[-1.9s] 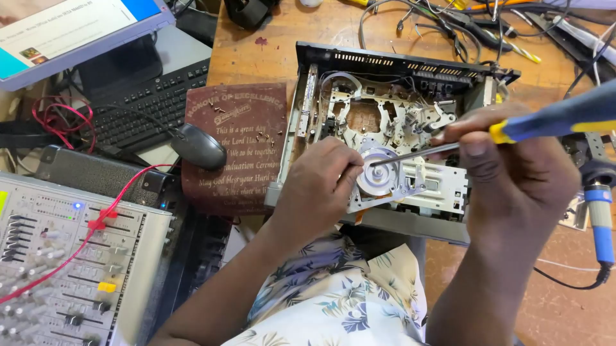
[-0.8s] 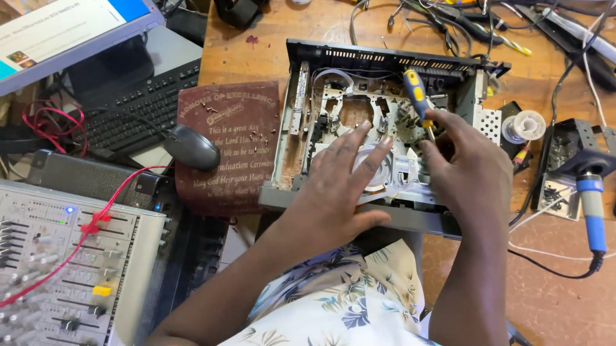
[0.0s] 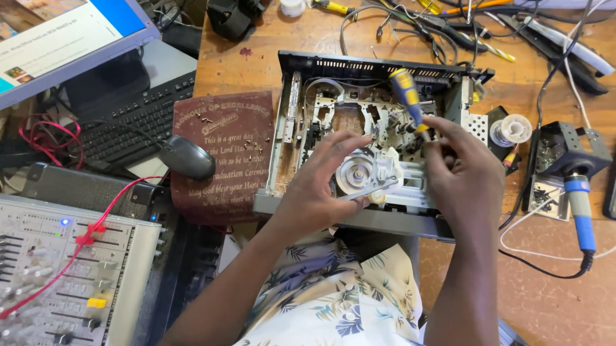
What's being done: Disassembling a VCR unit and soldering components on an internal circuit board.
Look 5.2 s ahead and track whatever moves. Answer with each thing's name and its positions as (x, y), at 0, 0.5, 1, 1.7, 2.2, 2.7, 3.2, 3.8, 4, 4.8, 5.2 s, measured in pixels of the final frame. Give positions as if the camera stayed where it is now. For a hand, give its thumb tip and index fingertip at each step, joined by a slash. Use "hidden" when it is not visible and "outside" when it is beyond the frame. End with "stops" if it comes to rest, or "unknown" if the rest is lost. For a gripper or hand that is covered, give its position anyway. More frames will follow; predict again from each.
blue and yellow screwdriver: (416, 113) (444, 118) (444, 122) (443, 122) (442, 122) (442, 121) (442, 126) stops
ring-shaped metal bracket: (370, 173) (284, 125) (246, 139) (250, 111) stops
silver head drum with green circuit board: (357, 175) (357, 175) (357, 175) (357, 175) (357, 175) (359, 167) (359, 155) (361, 146) (356, 148) (346, 146) (344, 142)
left hand: (368, 202)/(370, 140) (283, 140)/(290, 104) (240, 136)/(239, 125) (245, 119)/(240, 104) (365, 205)/(356, 147) (370, 200)/(361, 144) (353, 167)/(358, 134) (354, 160)/(356, 123) (348, 157)/(355, 125) (324, 140)/(345, 117) (322, 134)/(343, 115)
right hand: (433, 148)/(423, 118) (438, 152)/(442, 121) (436, 159)/(446, 122) (433, 158)/(442, 121) (437, 155)/(440, 121) (431, 156)/(442, 123) (366, 185)/(375, 125) (359, 164)/(368, 124) (354, 173)/(369, 129) (380, 167)/(377, 133) (388, 168)/(387, 124)

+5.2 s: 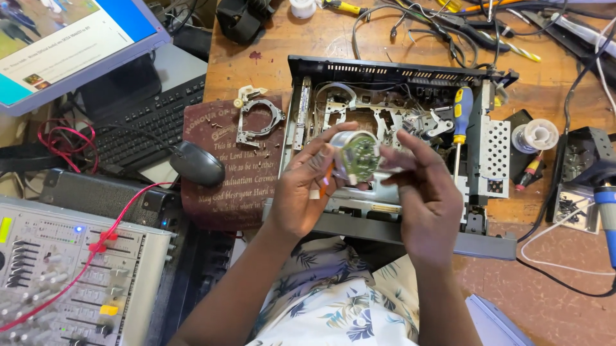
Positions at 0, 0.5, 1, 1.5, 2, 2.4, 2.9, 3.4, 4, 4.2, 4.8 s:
silver head drum with green circuit board: (356, 157) (348, 152) (365, 164) (375, 177) (374, 193) (372, 193) (372, 194) (372, 195) (377, 196) (380, 194) (367, 190)
blue and grey soldering iron: (608, 211) (608, 211) (608, 211) (608, 211) (608, 211) (608, 211) outside outside outside outside outside
white solder wire spool: (536, 136) (536, 136) (536, 136) (536, 136) (536, 136) (536, 136) (536, 136) (536, 136) (536, 136) (536, 136) (545, 182)
left hand: (332, 149)/(354, 128) (320, 145)/(345, 126) (344, 161)/(362, 131) (350, 168)/(371, 150) (376, 225)/(378, 169) (377, 228)/(376, 167) (375, 229)/(372, 169) (370, 226)/(368, 168) (373, 226)/(371, 169) (373, 223)/(372, 167) (354, 227)/(365, 209)
right hand: (402, 182)/(402, 137) (403, 181)/(401, 148) (387, 186)/(393, 147) (371, 203)/(396, 147) (408, 220)/(412, 171) (545, 235)/(555, 222) outside outside outside (552, 162)/(566, 151) (532, 202)/outside

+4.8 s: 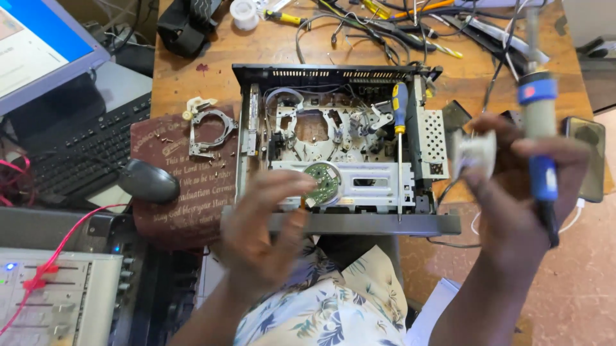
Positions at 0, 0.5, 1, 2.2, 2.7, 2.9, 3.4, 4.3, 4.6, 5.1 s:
blue and grey soldering iron: (539, 115) (382, 188) (392, 185) (402, 144) (360, 150) (367, 149) (416, 192) (416, 199) (412, 198) (409, 199)
white solder wire spool: (475, 154) (332, 232) (307, 229) (291, 176) (307, 212) (300, 208) (287, 170) (296, 180) stops
left hand: (301, 209)/(310, 190) (316, 247)/(320, 211) (328, 254)/(308, 212) (303, 179)/(303, 148) (325, 227)/(327, 207) (320, 209)/(323, 209) (307, 158)/(301, 159) (305, 167)/(305, 168) stops
right hand: (462, 170)/(528, 150) (356, 253)/(374, 224) (373, 234)/(391, 221) (401, 184)/(401, 179) (348, 194)/(366, 185) (356, 190)/(369, 180) (429, 212)/(452, 203) (445, 199)/(455, 190) (442, 199)/(453, 193) (437, 199)/(449, 194)

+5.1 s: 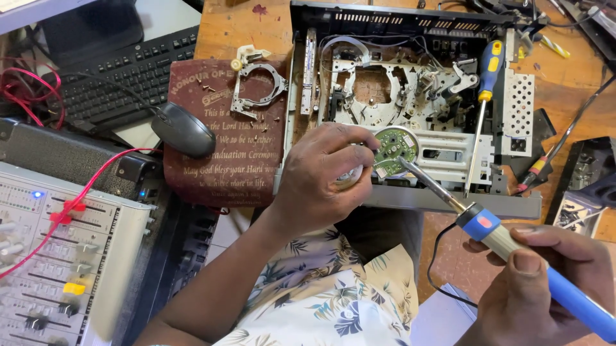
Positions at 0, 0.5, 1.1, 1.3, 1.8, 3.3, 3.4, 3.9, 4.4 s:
blue and grey soldering iron: (499, 240) (514, 244) (475, 249) (472, 248) (470, 250) (522, 240) (517, 236) (506, 225) (505, 209)
white solder wire spool: (346, 177) (344, 172) (345, 175) (346, 176) (347, 176) (348, 172) (346, 171) (356, 157) (354, 161)
left hand: (368, 166)/(369, 171) (364, 166)/(367, 168) (365, 169)/(367, 168) (363, 169)/(367, 169) (365, 169)/(369, 169) (371, 163)/(376, 163) (371, 161)/(377, 159) (378, 147)/(383, 147) (373, 150)/(383, 145)
right hand: (522, 242)/(530, 234) (542, 249)/(543, 239) (491, 247)/(501, 247) (487, 255)/(499, 250) (486, 251)/(494, 250) (550, 249)/(546, 236) (541, 247)/(543, 235) (535, 231)/(529, 220) (541, 211)/(538, 205)

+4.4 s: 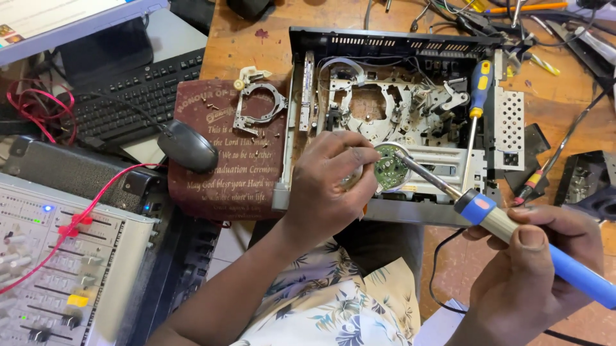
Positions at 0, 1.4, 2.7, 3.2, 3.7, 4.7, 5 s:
blue and grey soldering iron: (498, 223) (580, 169) (510, 244) (496, 238) (491, 241) (546, 205) (529, 245)
white solder wire spool: (351, 177) (333, 165) (347, 178) (349, 180) (350, 182) (336, 169) (342, 169)
left hand: (370, 166)/(379, 161) (354, 158)/(358, 158) (363, 176)/(361, 177) (363, 177)/(365, 177) (363, 176)/(367, 175) (359, 165)/(359, 167) (365, 166)/(365, 167)
right hand: (531, 225)/(530, 219) (565, 177)/(574, 168) (540, 260)/(515, 226) (526, 247)/(493, 220) (519, 247)/(493, 223) (573, 217)/(552, 189) (575, 246)/(529, 235)

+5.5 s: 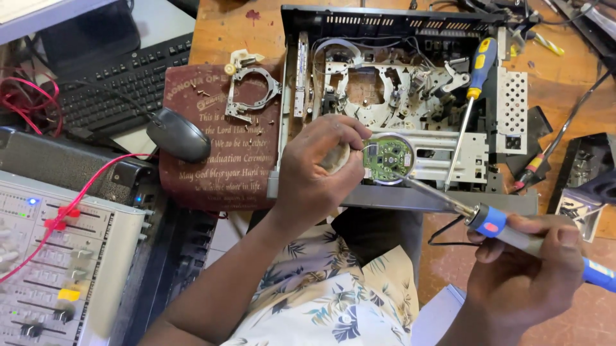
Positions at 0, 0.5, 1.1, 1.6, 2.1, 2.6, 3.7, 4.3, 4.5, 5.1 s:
blue and grey soldering iron: (516, 235) (526, 232) (521, 231) (517, 229) (517, 229) (600, 246) outside outside stops
white solder wire spool: (335, 158) (335, 159) (337, 159) (336, 159) (336, 160) (336, 159) (337, 156) (326, 154) stops
left hand: (358, 153)/(359, 156) (358, 154)/(358, 155) (359, 154)/(359, 156) (360, 155)/(359, 156) (360, 155)/(360, 157) (359, 155)/(362, 156) (357, 150)/(364, 152) (349, 149)/(357, 143) stops
right hand: (561, 235)/(519, 231) (573, 236)/(527, 223) (570, 233)/(521, 219) (560, 231)/(514, 216) (568, 231)/(519, 220) outside/(607, 236) outside (519, 240)/(522, 233) (471, 206)/(445, 210) (459, 204)/(429, 212)

